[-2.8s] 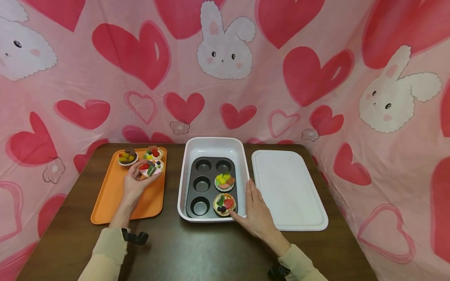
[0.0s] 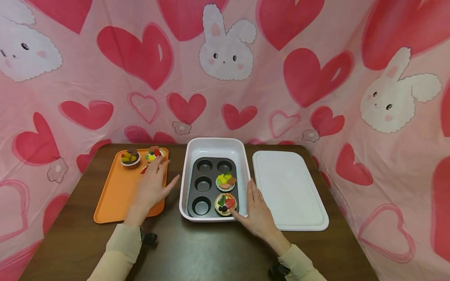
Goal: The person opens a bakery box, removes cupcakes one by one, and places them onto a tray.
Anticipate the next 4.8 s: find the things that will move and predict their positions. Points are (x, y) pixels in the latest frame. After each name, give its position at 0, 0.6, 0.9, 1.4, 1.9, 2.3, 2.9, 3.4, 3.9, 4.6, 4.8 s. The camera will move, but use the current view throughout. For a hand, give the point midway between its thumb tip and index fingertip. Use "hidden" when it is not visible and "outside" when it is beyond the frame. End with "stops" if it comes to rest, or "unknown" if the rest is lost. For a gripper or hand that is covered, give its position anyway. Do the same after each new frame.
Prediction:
cupcake with yellow fruit and pink topping: (226, 182) (226, 182) (226, 182) (226, 182) (226, 182) (226, 182) (224, 173) (224, 170) (213, 163) (187, 167) (177, 171)
left hand: (172, 170) (208, 185) (217, 181) (225, 183) (224, 184) (224, 184) (224, 176) (223, 170) (213, 163) (184, 167) (174, 171)

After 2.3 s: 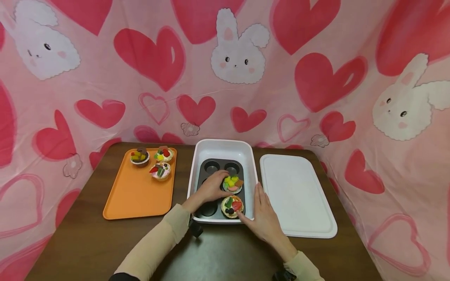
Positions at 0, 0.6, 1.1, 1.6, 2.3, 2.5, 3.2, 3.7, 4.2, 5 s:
cupcake with yellow fruit and pink topping: (233, 184) (232, 175) (232, 172) (221, 165) (196, 168) (185, 171) (147, 172) (136, 175) stops
left hand: (231, 186) (232, 178) (230, 172) (221, 165) (193, 168) (183, 171) (144, 173) (131, 174) stops

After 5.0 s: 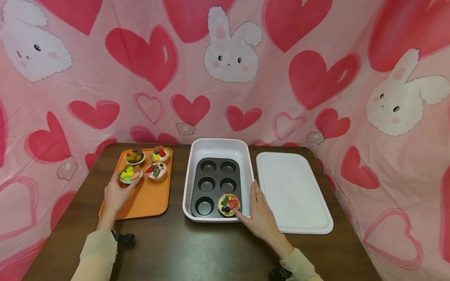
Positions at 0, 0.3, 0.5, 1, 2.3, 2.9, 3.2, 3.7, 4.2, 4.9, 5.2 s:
tan cupcake with strawberries and dark berries: (229, 205) (229, 205) (229, 205) (229, 205) (229, 205) (229, 204) (229, 204) (229, 205) (227, 203) (223, 190) (217, 187)
left hand: (126, 175) (125, 178) (125, 177) (126, 175) (213, 192) (227, 204) (229, 207) (230, 207) (229, 206) (226, 192) (220, 188)

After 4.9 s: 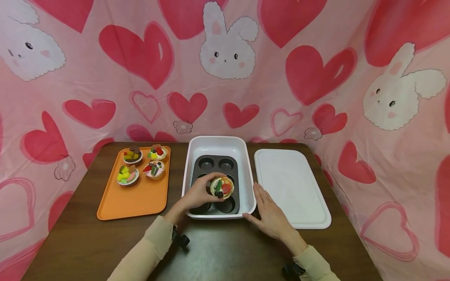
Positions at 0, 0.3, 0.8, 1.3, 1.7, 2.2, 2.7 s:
tan cupcake with strawberries and dark berries: (221, 187) (216, 185) (203, 182) (177, 183) (157, 188) (151, 192) (151, 194)
left hand: (224, 190) (218, 185) (204, 182) (176, 183) (156, 188) (150, 190) (150, 193)

